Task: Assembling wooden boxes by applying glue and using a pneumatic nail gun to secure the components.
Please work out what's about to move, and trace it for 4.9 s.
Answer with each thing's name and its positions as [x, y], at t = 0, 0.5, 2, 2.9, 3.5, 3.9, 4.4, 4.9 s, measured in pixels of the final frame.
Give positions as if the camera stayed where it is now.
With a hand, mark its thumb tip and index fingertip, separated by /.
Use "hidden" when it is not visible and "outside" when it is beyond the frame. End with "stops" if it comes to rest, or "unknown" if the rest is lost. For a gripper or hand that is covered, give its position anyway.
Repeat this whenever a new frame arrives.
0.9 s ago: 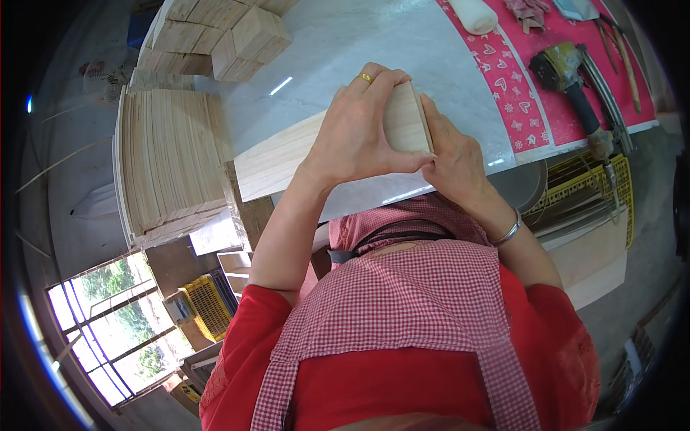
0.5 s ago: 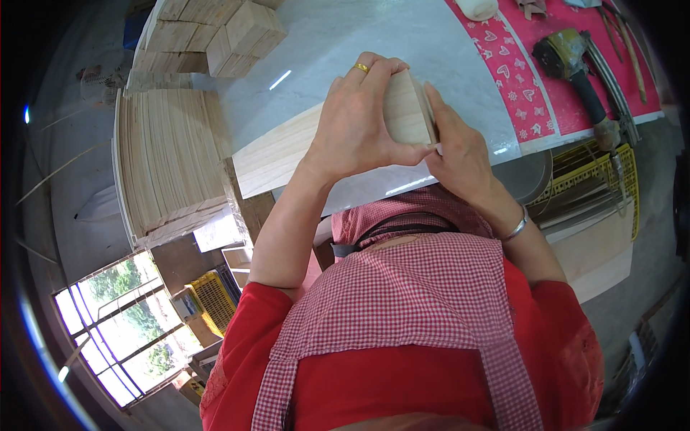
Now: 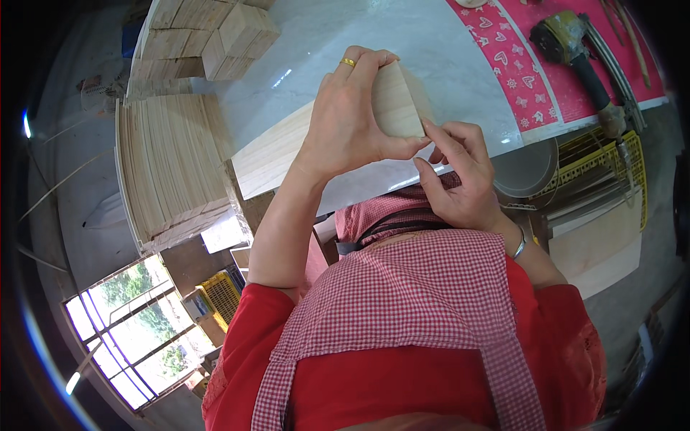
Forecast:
U-shaped wooden box frame: [326, 133] [325, 132] [333, 118] [332, 112] [328, 112] [328, 113] [329, 114] [265, 180]
yellow and black pneumatic nail gun: [577, 60] [577, 60] [582, 40] [526, 68] [495, 32] outside outside [597, 32]
left hand: [417, 137]/[393, 62] [419, 138]/[396, 63] [445, 115]/[417, 44] [450, 107]/[419, 38] [453, 111]/[410, 51] [456, 111]/[409, 52] [454, 112]/[410, 55] [333, 192]/[307, 139]
right hand: [422, 163]/[426, 119] [424, 127]/[422, 66] [577, 84]/[581, 43] [537, 129]/[540, 57] [524, 95]/[512, 25] [488, 37]/outside [493, 33]/outside [607, 83]/[603, 47]

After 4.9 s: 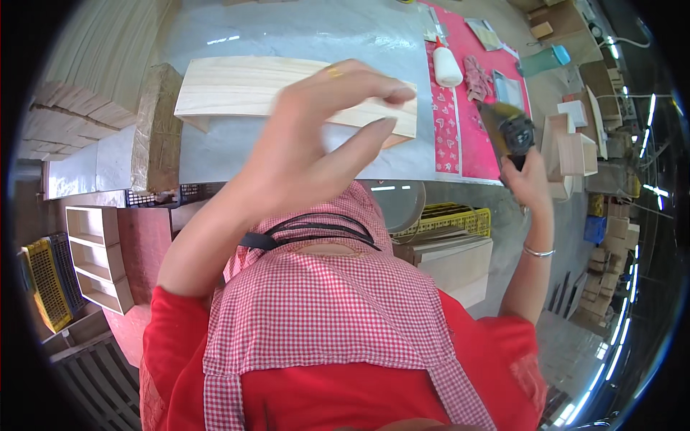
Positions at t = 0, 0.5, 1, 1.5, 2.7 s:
U-shaped wooden box frame: [294, 88] [294, 88] [294, 88] [311, 117] [324, 122]
yellow and black pneumatic nail gun: [511, 133] [498, 135] [488, 137] stops
white glue bottle with red nozzle: [446, 66] [446, 66] [446, 66] [442, 60] [281, 104]
left hand: [389, 132]/[398, 86] [361, 293]/[418, 126] [346, 111]/[354, 50] [314, 139]/[313, 121] [352, 129]/[341, 86]
right hand: [500, 160]/[506, 142] [488, 163]/[508, 147] [484, 137]/[499, 129] [428, 65]/[454, 63] [284, 117]/[314, 56]

